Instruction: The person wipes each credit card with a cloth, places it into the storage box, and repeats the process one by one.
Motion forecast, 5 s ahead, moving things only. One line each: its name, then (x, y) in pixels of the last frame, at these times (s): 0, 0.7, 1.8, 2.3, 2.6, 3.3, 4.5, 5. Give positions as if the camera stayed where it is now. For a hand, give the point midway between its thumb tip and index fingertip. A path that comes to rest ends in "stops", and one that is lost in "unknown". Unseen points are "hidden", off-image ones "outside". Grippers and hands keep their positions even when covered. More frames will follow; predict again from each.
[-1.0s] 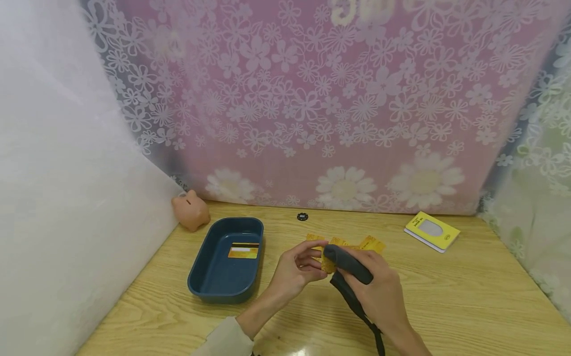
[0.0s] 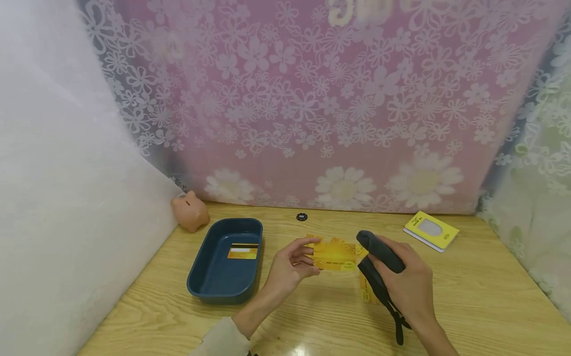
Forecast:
dark gray folded cloth: (381, 259) (378, 257) (379, 258) (379, 259) (376, 260) (341, 272) (369, 266) (371, 265)
yellow credit card: (335, 256) (327, 259) (330, 261) (332, 251) (333, 250) (322, 255) (332, 257) (333, 256)
right hand: (378, 246) (376, 244) (376, 246) (376, 246) (373, 247) (339, 261) (366, 256) (369, 255)

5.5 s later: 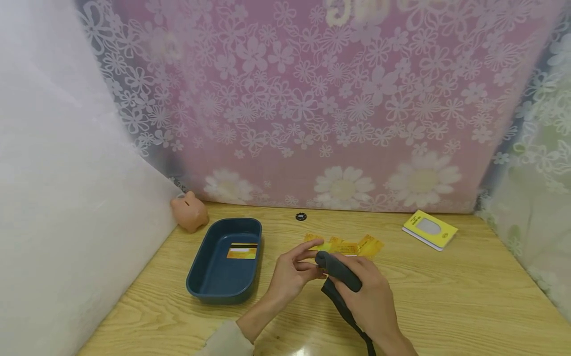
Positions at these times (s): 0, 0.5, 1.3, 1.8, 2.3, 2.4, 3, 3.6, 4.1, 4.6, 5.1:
dark gray folded cloth: (340, 278) (346, 270) (379, 263) (348, 271) (333, 276) (336, 274) (365, 263) (378, 263) (411, 267) (426, 263) (429, 263)
yellow credit card: (328, 257) (323, 259) (337, 260) (323, 258) (325, 258) (326, 258) (329, 257) (322, 255) (275, 241) (240, 236) (235, 244)
left hand: (330, 254) (326, 256) (328, 259) (326, 255) (327, 255) (326, 255) (322, 256) (313, 249) (268, 239) (234, 233) (229, 240)
right hand: (338, 267) (345, 259) (375, 250) (345, 259) (331, 265) (334, 263) (363, 251) (375, 250) (407, 254) (424, 250) (427, 250)

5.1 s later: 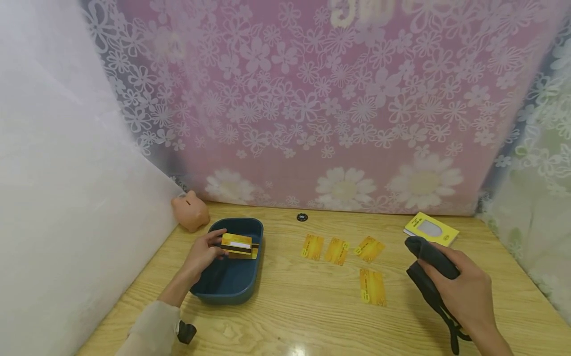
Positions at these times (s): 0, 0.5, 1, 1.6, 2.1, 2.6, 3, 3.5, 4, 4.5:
dark gray folded cloth: (431, 265) (432, 266) (431, 265) (427, 265) (420, 263) (412, 257) (414, 258) (418, 259) stops
left hand: (231, 240) (241, 242) (241, 240) (244, 235) (265, 228) (315, 244) (351, 266) (375, 276) (360, 278) (371, 283)
right hand: (429, 252) (431, 253) (429, 253) (424, 252) (418, 251) (410, 245) (411, 245) (416, 247) stops

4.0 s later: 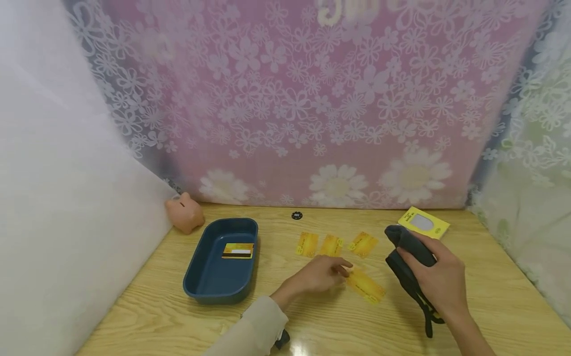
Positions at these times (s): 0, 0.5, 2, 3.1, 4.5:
dark gray folded cloth: (410, 253) (412, 254) (394, 255) (321, 264) (359, 234)
yellow credit card: (365, 285) (367, 286) (345, 274) hidden (324, 228)
left hand: (354, 273) (365, 277) (340, 264) (316, 246) (317, 228)
right hand: (408, 240) (409, 242) (390, 243) (317, 255) (357, 224)

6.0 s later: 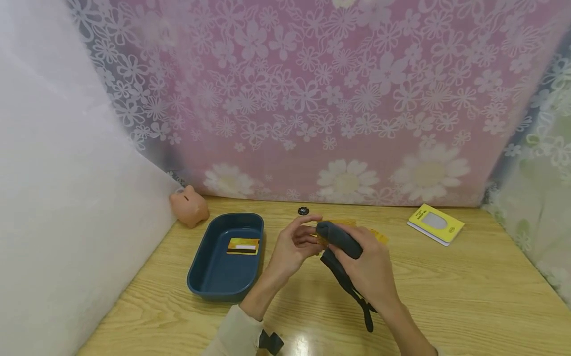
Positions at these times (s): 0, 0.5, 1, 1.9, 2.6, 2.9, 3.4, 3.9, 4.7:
dark gray folded cloth: (341, 246) (377, 232) (376, 230) (338, 248) (367, 235) (377, 231) stops
left hand: (328, 231) (322, 227) (318, 224) (329, 234) (321, 229) (319, 227) (314, 224) (313, 228) (311, 231)
right hand: (339, 237) (374, 223) (372, 220) (335, 240) (365, 225) (377, 221) stops

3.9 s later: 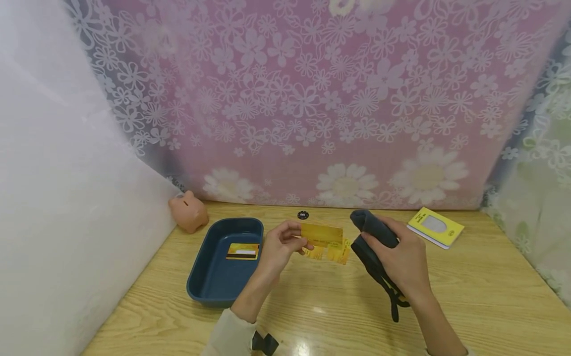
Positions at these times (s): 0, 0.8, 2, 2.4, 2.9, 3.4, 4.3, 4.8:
dark gray folded cloth: (374, 235) (375, 236) (352, 246) (337, 255) (339, 254) (369, 239) (336, 256) (339, 253)
left hand: (313, 233) (311, 235) (320, 233) (327, 237) (329, 239) (323, 236) (326, 237) (328, 238)
right hand: (372, 225) (374, 225) (350, 236) (332, 247) (336, 246) (368, 230) (333, 247) (336, 246)

